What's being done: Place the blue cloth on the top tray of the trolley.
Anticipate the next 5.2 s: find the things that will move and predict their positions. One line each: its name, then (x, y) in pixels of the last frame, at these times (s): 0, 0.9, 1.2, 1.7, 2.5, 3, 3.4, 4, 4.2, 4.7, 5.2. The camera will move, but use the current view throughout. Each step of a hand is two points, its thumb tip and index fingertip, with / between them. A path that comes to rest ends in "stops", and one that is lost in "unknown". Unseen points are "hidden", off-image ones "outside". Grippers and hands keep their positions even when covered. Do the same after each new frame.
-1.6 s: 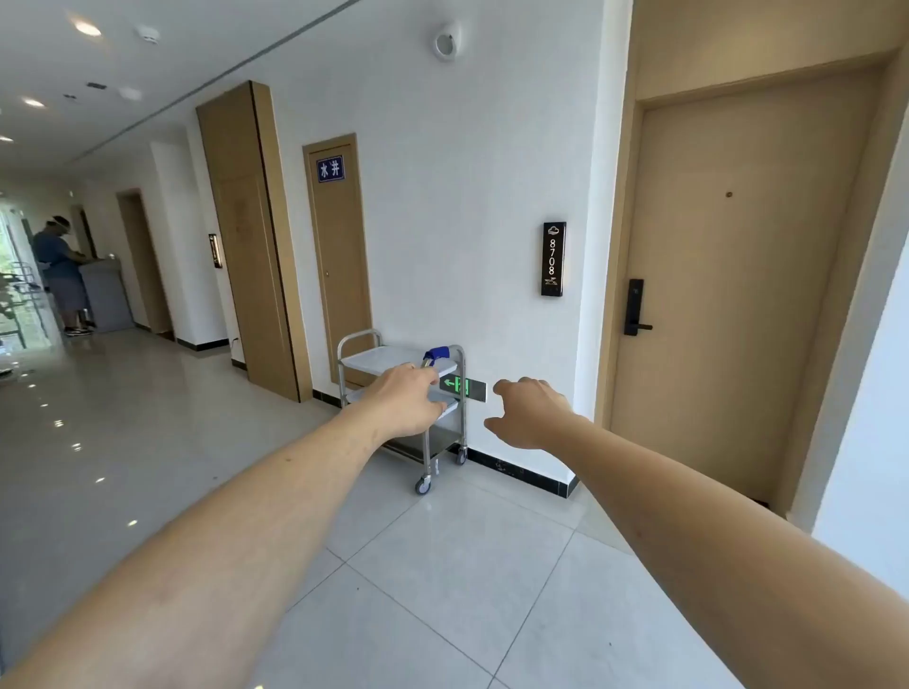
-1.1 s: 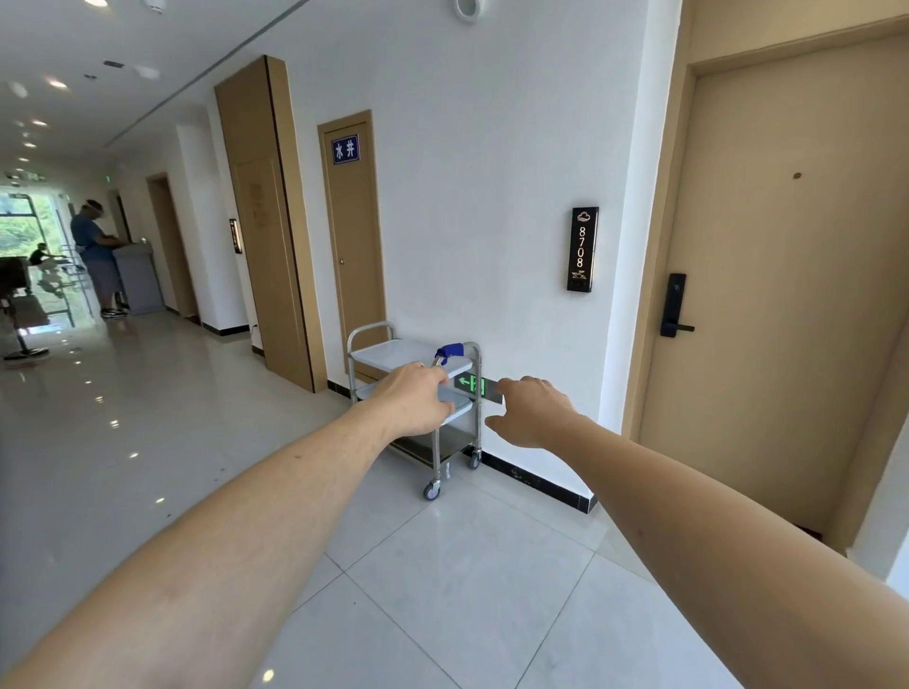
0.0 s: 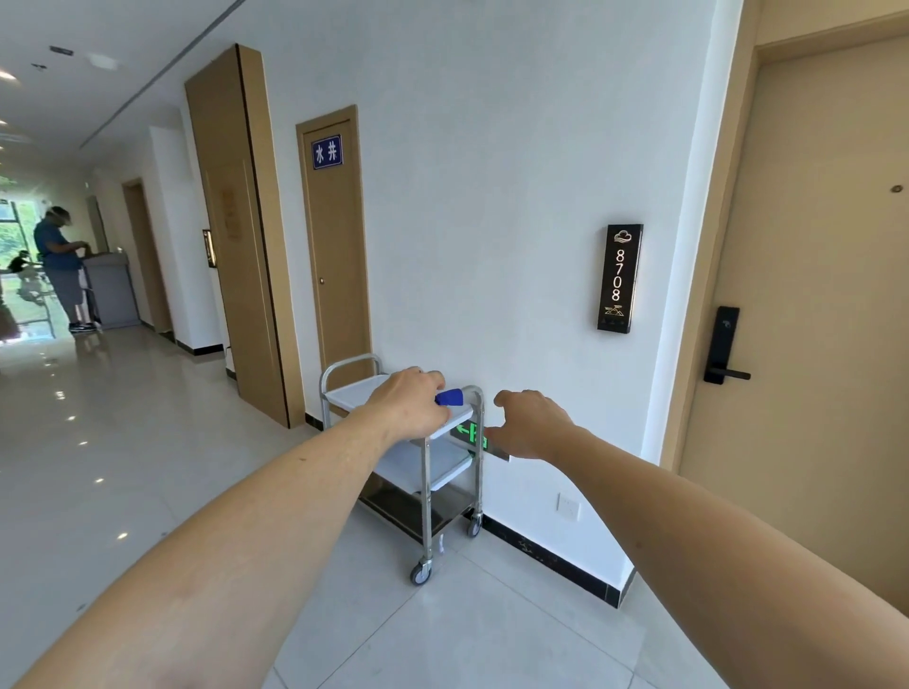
blue cloth: (449, 398) (449, 398) (449, 398) (449, 398) (449, 398) (441, 400) (445, 408) (446, 406) (441, 405) (420, 400) (413, 416)
left hand: (443, 406)/(442, 386) (450, 345)/(445, 332) (468, 340)/(461, 330) (453, 341)/(448, 333) (429, 362)/(427, 359) (430, 376)/(425, 375) (433, 382)/(430, 381) (432, 375)/(434, 374) (423, 374)/(427, 373) (407, 373)/(412, 372) (405, 385)/(409, 386)
right hand: (490, 426)/(497, 404) (474, 362)/(477, 356) (487, 353)/(489, 349) (470, 351)/(473, 347) (441, 373)/(445, 374) (438, 384)/(450, 382) (432, 398)/(450, 390) (437, 399)/(447, 391) (433, 395)/(443, 388) (411, 391)/(420, 385) (399, 411)/(409, 399)

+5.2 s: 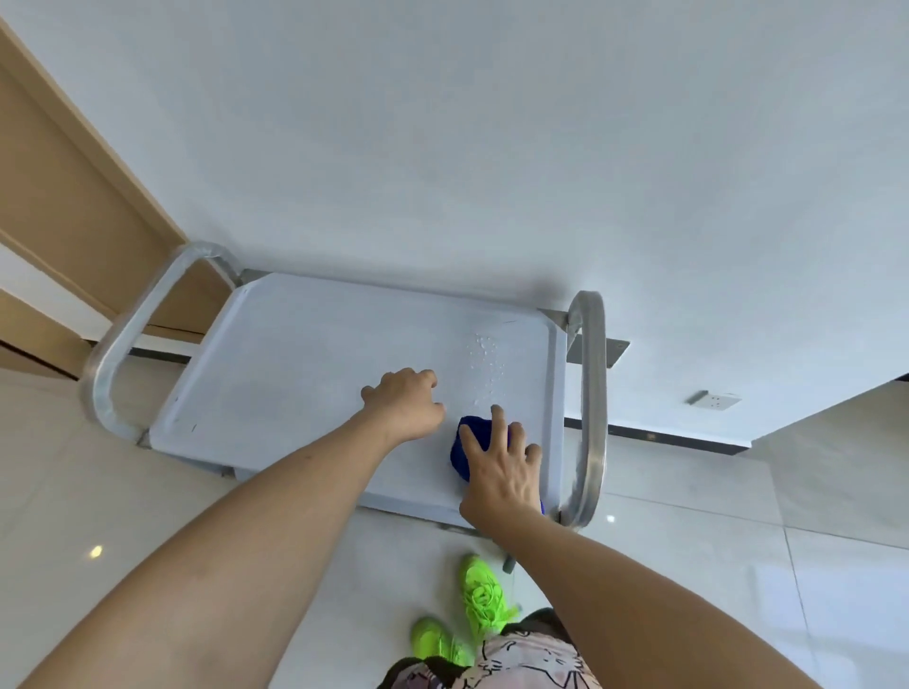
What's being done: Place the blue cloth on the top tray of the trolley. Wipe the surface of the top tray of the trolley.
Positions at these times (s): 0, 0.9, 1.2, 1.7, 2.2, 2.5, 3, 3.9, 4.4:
blue cloth: (491, 460) (476, 473) (465, 485) (466, 478) (463, 469) (472, 467) (479, 466) (502, 376) (512, 336)
left hand: (438, 401)/(431, 379) (443, 415)/(439, 400) (423, 412)/(422, 395) (424, 408)/(422, 387) (420, 389)/(420, 371) (431, 417)/(429, 404) (411, 434)/(413, 416) (444, 359)/(441, 343) (465, 361)/(454, 339)
right hand: (474, 492)/(468, 432) (483, 465)/(496, 450) (456, 472)/(480, 460) (474, 459)/(477, 446) (498, 448)/(508, 422) (441, 446)/(459, 418) (431, 465)/(451, 429) (459, 363)/(482, 338) (474, 324)/(495, 301)

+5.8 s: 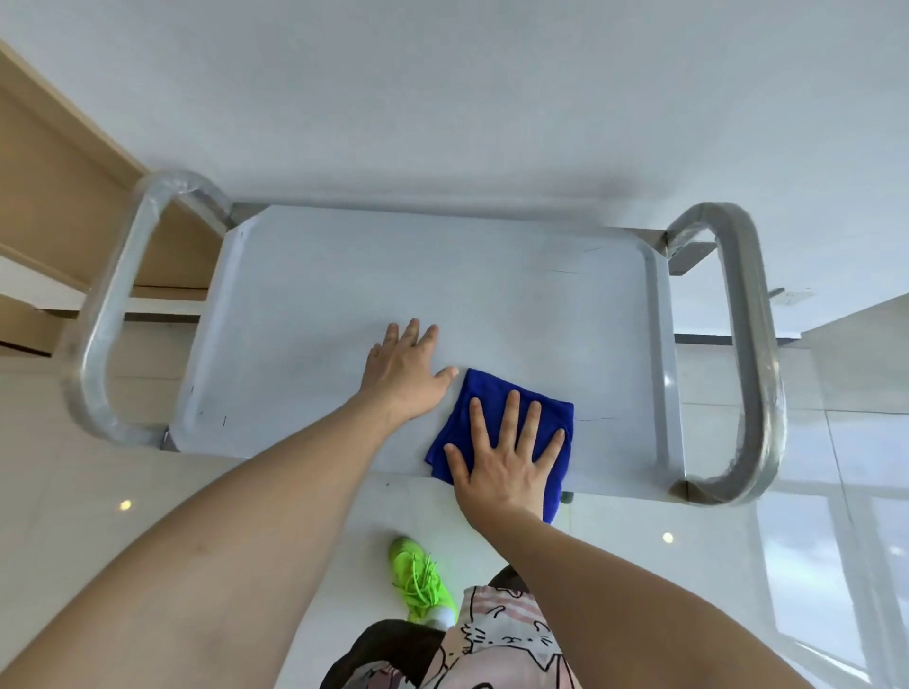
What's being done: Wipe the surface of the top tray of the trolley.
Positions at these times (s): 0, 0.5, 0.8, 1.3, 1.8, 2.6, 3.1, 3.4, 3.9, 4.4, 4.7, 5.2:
blue cloth: (504, 440) (450, 427) (456, 384) (457, 327) (454, 270) (456, 343) (426, 419) (384, 430) (348, 395) (334, 315) (310, 271) (273, 244)
left hand: (453, 363)/(429, 319) (389, 369)/(376, 331) (407, 329)/(402, 297) (387, 295)/(377, 266) (375, 292)/(376, 262) (374, 294)/(377, 263) (356, 306)/(358, 272) (300, 360)/(301, 320) (263, 340)/(254, 302) (263, 332)/(258, 298) (245, 330)/(238, 298) (247, 335)/(224, 308)
right hand: (454, 441)/(485, 398) (397, 436)/(424, 384) (405, 388)/(429, 343) (410, 330)/(431, 287) (408, 276)/(429, 239) (410, 339)/(440, 303) (376, 416)/(414, 375) (332, 428)/(368, 386) (290, 406)/(315, 360) (279, 324)/(306, 284) (257, 282)/(283, 243) (221, 255)/(244, 221)

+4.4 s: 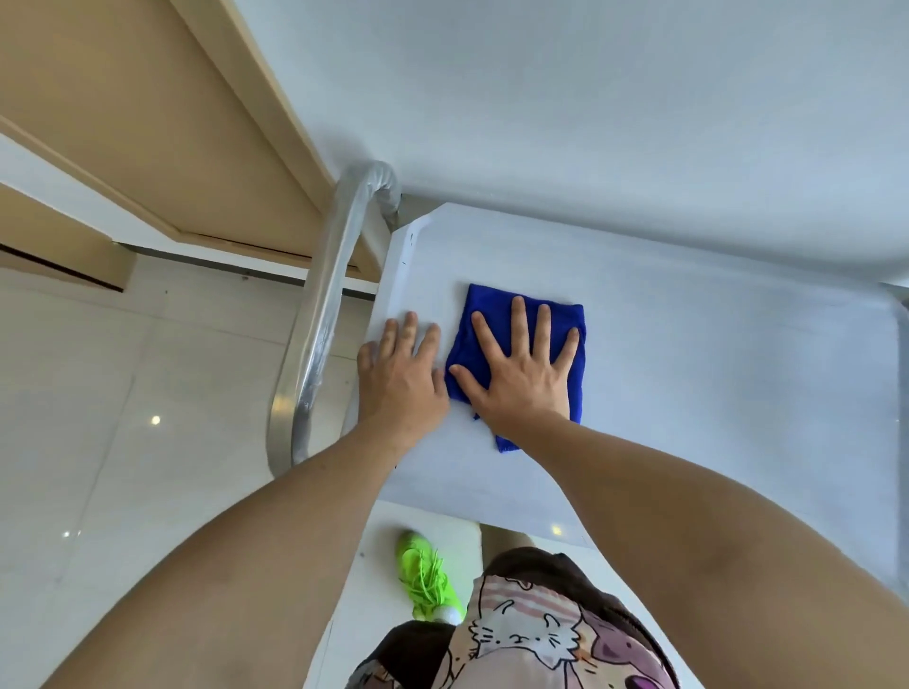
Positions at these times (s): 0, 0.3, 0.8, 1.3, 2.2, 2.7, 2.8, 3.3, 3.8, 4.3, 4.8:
blue cloth: (520, 359) (494, 298) (450, 257) (425, 321) (444, 494) (544, 524) (582, 533) (746, 553) (875, 563) (829, 486) (587, 418)
left hand: (437, 366)/(430, 322) (418, 361)/(410, 320) (420, 368)/(392, 328) (413, 485)/(397, 454) (374, 608)/(361, 554) (473, 627)/(461, 572) (519, 629)/(510, 574) (686, 644)/(689, 589) (810, 657)/(818, 601) (709, 568)/(704, 514) (537, 505)/(529, 460)
right hand: (459, 362)/(485, 312) (435, 304)/(460, 256) (394, 265)/(416, 221) (370, 332)/(390, 285) (446, 537)/(398, 478) (552, 567)/(506, 513) (585, 575)/(546, 521) (722, 588)/(720, 537) (835, 559)/(850, 507) (780, 462)/(813, 422) (532, 415)/(555, 364)

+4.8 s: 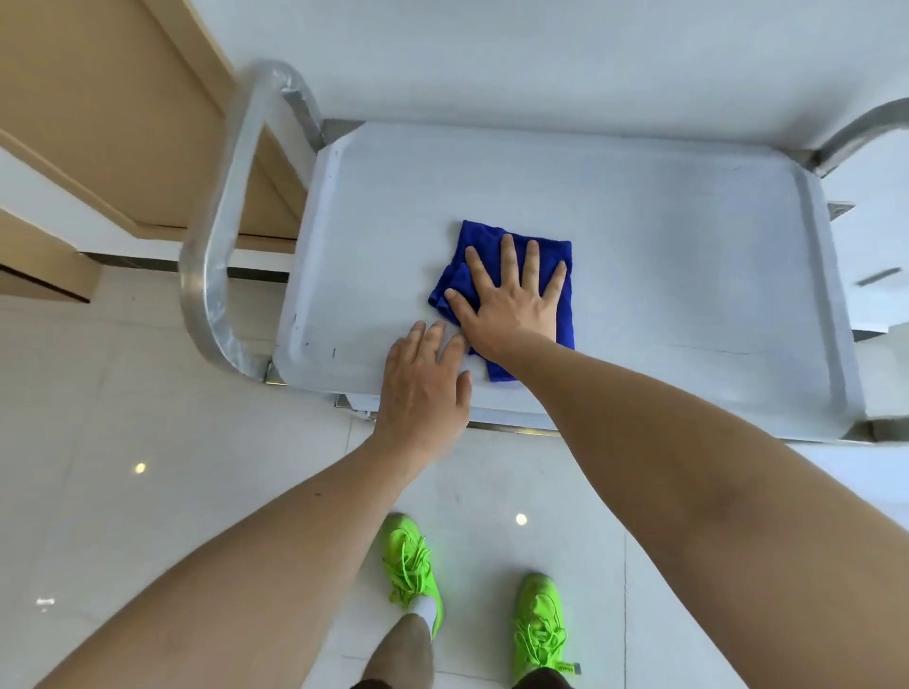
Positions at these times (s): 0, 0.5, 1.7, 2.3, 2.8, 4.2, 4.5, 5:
blue cloth: (508, 293) (357, 274) (681, 252) (778, 227) (700, 197) (357, 328) (369, 372) (424, 459)
left hand: (463, 370)/(454, 333) (326, 345)/(312, 311) (609, 287)/(603, 249) (655, 279)/(644, 263) (639, 259)/(616, 246) (315, 413)/(320, 382) (307, 455)/(304, 432) (373, 541)/(363, 507)
right hand: (452, 288)/(475, 247) (300, 278)/(320, 233) (634, 238)/(649, 204) (735, 205)/(759, 181) (653, 182)/(673, 156) (303, 336)/(324, 292) (337, 391)/(331, 358) (422, 475)/(391, 446)

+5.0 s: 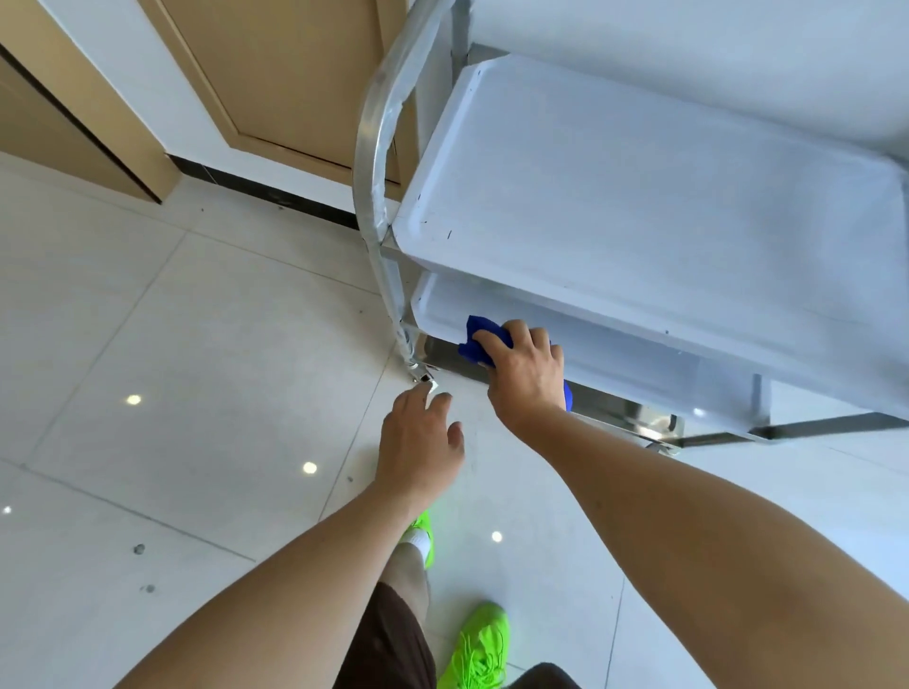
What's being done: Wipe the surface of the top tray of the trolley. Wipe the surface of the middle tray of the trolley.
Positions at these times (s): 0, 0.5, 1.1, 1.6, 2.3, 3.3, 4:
blue cloth: (513, 358) (488, 342) (481, 326) (482, 320) (496, 255) (495, 245) (517, 333)
left hand: (454, 418)/(445, 390) (443, 349)/(438, 338) (459, 282)/(452, 269) (457, 280)/(454, 278) (464, 274)/(457, 259) stops
right hand: (508, 372)/(483, 340) (469, 357)/(460, 326) (450, 314)/(457, 283) (458, 313)/(459, 285) (465, 242)/(481, 220) (470, 232)/(484, 214) (492, 322)/(506, 297)

